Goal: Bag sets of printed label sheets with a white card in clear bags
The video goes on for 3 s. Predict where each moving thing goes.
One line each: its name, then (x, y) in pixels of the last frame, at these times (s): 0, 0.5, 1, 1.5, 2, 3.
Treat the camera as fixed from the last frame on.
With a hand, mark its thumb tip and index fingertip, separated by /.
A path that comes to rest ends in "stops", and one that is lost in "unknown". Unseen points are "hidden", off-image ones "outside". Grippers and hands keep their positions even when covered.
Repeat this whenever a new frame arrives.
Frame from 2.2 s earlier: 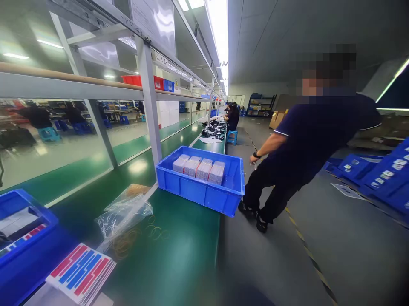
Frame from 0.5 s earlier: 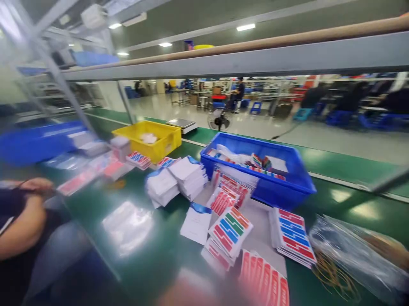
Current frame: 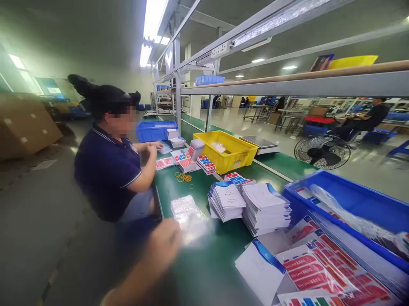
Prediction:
clear plastic bag: hidden (199, 261) (200, 273) (202, 269) (204, 271) (224, 288)
left hand: (180, 232)/(181, 239) (206, 265)/(204, 272) (220, 303)/outside outside outside outside

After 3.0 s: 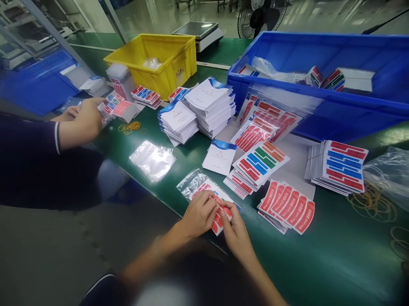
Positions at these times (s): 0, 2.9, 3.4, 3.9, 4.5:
red label sheet set with white card: (216, 207) hidden hidden (205, 183) (257, 108)
clear plastic bag: (197, 187) hidden hidden (202, 181) (258, 105)
left hand: (214, 206)/(216, 208) (164, 97)/(169, 110) (230, 194)/(232, 194) (228, 183)/(228, 185) (212, 145)/(215, 152)

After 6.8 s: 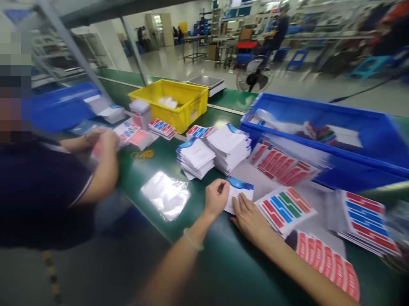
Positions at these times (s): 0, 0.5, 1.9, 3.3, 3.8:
white card with blue header: (238, 195) (255, 188) (237, 203) (254, 244) (264, 250)
multicolour label sheet: (286, 208) (286, 208) (302, 219) (255, 235) (263, 242)
red label sheet: hidden hidden hidden (334, 271) (345, 276)
left hand: (227, 183)/(231, 187) (225, 179)/(231, 181) (243, 198)/(260, 202) (262, 238)/(267, 236) (273, 245)/(278, 243)
right hand: (233, 217)/(234, 199) (267, 206)/(263, 194) (352, 220)/(338, 218) (340, 278)/(346, 255) (383, 275)/(366, 270)

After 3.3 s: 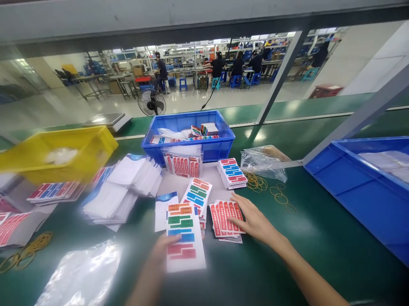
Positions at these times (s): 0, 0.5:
right hand: (230, 219)/(230, 201) (239, 200)/(238, 202)

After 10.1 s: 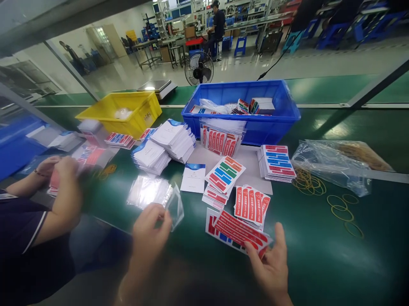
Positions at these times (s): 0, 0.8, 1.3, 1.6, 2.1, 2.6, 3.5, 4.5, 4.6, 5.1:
red label sheet: (240, 232) (238, 239) (235, 255) (237, 260) (238, 259) (237, 260) (235, 259) (226, 250) (227, 250) (230, 252)
clear plastic bag: (173, 207) (190, 210) (193, 213) (193, 216) (194, 216) (196, 216) (197, 213) (196, 214) (193, 215) (193, 219)
left hand: (167, 214)/(166, 222) (202, 227)/(202, 232) (208, 231)/(209, 235) (211, 233)/(212, 238) (212, 232)/(215, 236) (214, 235)/(217, 240) (217, 233)/(219, 237) (213, 237)/(212, 243) (212, 237)/(211, 243) (215, 240)/(214, 248)
right hand: (247, 240)/(266, 221) (247, 242)/(243, 238) (241, 252)/(237, 247) (246, 254)/(239, 251) (247, 256)/(239, 255) (246, 255)/(236, 255) (244, 254)/(233, 252) (234, 247)/(225, 244) (234, 246)/(227, 246) (238, 242)/(233, 238)

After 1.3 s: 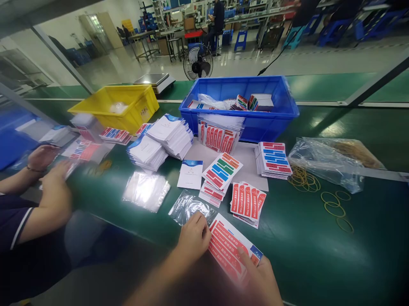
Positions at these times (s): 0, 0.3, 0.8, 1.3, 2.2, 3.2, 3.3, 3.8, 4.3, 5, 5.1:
red label sheet: (230, 250) (232, 254) (233, 254) (232, 254) (230, 254) (221, 245) (222, 245) (225, 247) (221, 240) (198, 234) (196, 233)
clear plastic bag: (189, 209) (189, 212) (191, 212) (193, 212) (194, 209) (192, 210) (190, 211) (190, 215) (194, 208) (196, 233) (193, 232)
left hand: (204, 227)/(205, 231) (207, 229)/(208, 233) (208, 228)/(211, 231) (210, 230)/(213, 235) (213, 228)/(215, 232) (209, 233)/(208, 238) (208, 232)/(207, 238) (211, 235)/(210, 243) (211, 234)/(210, 241) (220, 249)/(218, 257) (219, 247)/(217, 256)
right hand: (236, 247)/(233, 242) (241, 249)/(234, 246) (242, 251)/(234, 249) (241, 250)/(231, 250) (239, 249)/(229, 247) (229, 242)/(221, 239) (229, 241)/(222, 241) (233, 237)/(229, 234) (228, 232)/(227, 239) (220, 230)/(215, 222) (219, 230)/(215, 227)

